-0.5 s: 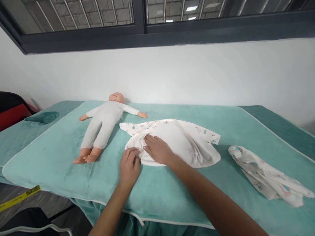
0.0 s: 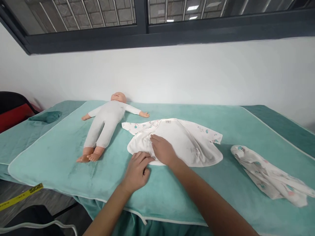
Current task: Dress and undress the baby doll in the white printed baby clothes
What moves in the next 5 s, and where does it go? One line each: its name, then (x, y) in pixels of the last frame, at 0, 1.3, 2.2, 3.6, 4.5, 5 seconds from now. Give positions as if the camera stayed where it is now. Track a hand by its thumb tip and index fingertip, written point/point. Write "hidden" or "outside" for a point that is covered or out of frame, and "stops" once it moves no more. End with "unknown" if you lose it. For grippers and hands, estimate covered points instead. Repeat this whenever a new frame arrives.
white printed baby shirt: (172, 142) (171, 142) (170, 142) (169, 142) (183, 148) (183, 148)
left hand: (146, 168)/(155, 163) (148, 163)/(153, 164) (146, 160)/(150, 161) (144, 159)/(149, 157) (100, 120)/(101, 119) (101, 111)/(109, 116)
right hand: (153, 145)/(149, 140) (177, 174)/(169, 161) (217, 131)/(217, 129) (209, 145)/(209, 137) (101, 124)/(106, 114) (112, 99)/(117, 102)

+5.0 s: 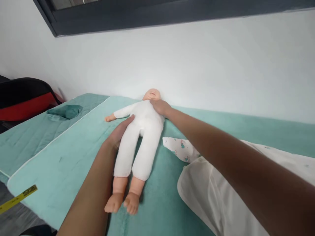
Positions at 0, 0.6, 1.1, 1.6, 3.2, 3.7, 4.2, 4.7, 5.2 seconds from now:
baby doll: (144, 123) (225, 159) (314, 212) outside outside outside (303, 204) (289, 206) (284, 205)
white printed baby shirt: (231, 190) (231, 190) (231, 190) (231, 190) (208, 177) (204, 174) (211, 167) (218, 160) (211, 158)
left hand: (135, 116)/(143, 125) (210, 170)/(197, 146) (314, 222)/(269, 178) (253, 188)/(249, 178) (237, 172)/(228, 160) (232, 163)/(225, 170) unknown
right hand: (147, 99)/(151, 103) (211, 102)/(207, 111) (289, 143)/(267, 148) outside (230, 154)/(225, 152) outside outside outside/(307, 185) outside

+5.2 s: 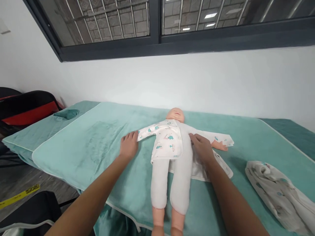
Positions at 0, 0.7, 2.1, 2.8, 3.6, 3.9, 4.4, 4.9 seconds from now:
baby doll: (173, 147) (173, 147) (166, 143) (164, 143) (169, 144) (171, 147) (171, 147) (169, 149)
white printed baby shirt: (170, 141) (170, 140) (189, 156) (187, 156) (191, 149) (183, 145) (173, 143) (170, 142)
left hand: (135, 141)/(138, 132) (159, 159)/(163, 149) (196, 136)/(201, 130) (190, 129)/(195, 127) (198, 131)/(196, 126) (189, 125)/(193, 126) (162, 128)/(165, 125) (155, 140)/(155, 134)
right hand: (190, 134)/(195, 144) (190, 135)/(195, 144) (186, 143)/(183, 137) (204, 139)/(207, 142) (210, 135)/(206, 131) (198, 145)/(194, 131) (199, 138)/(193, 138) (187, 139)/(188, 146)

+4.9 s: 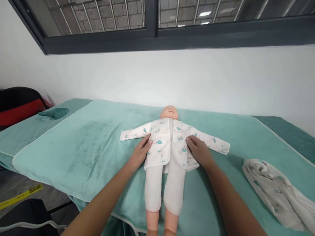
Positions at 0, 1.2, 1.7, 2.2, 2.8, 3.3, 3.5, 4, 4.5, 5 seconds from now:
white printed baby pants: (277, 193) (277, 193) (287, 179) (288, 179) (288, 179) (272, 187) (260, 193) (182, 214) (179, 191) (192, 219)
left hand: (153, 141)/(152, 134) (156, 150)/(161, 140) (150, 163)/(156, 154) (145, 165)/(153, 160) (145, 165)/(152, 164) (144, 164)/(150, 159) (149, 165)/(149, 155) (185, 218)/(175, 167) (158, 159)/(159, 154) (187, 210)/(179, 192)
right hand: (186, 139)/(186, 145) outside (274, 183)/(272, 186) unknown

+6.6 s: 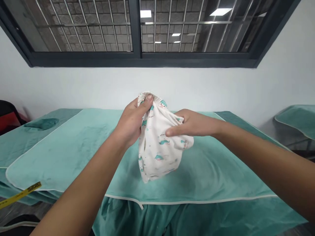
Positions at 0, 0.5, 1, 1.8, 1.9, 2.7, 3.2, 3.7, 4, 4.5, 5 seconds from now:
white printed baby pants: (160, 138) (161, 138) (159, 150) (162, 142) (160, 146) (164, 177) (165, 176) (165, 156) (163, 154) (161, 155) (163, 153)
left hand: (155, 95)/(156, 105) (156, 108)/(160, 110) (165, 139)/(168, 133) (158, 135)/(161, 125) (156, 126)/(157, 119) (175, 161)/(176, 163) (175, 171)/(181, 163) (169, 140)/(170, 139) (168, 138)/(165, 137) (165, 141)/(162, 141) (168, 131)/(165, 134)
right hand: (167, 133)/(166, 131) (164, 118)/(158, 122) (168, 109)/(164, 115) unknown

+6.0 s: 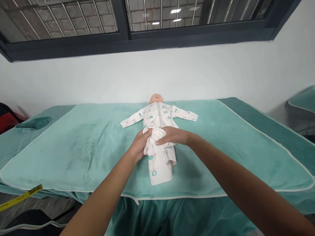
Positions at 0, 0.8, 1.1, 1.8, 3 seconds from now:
white printed baby pants: (159, 154) (163, 157) (168, 169) (163, 168) (156, 151)
left hand: (154, 129)/(157, 130) (157, 144)/(159, 143) (156, 167)/(157, 162) (152, 165)/(152, 163) (144, 139)/(143, 137)
right hand: (157, 143)/(152, 138) (153, 141)/(156, 141) (157, 152)/(158, 150) (159, 148)/(157, 148) (159, 142)/(158, 140)

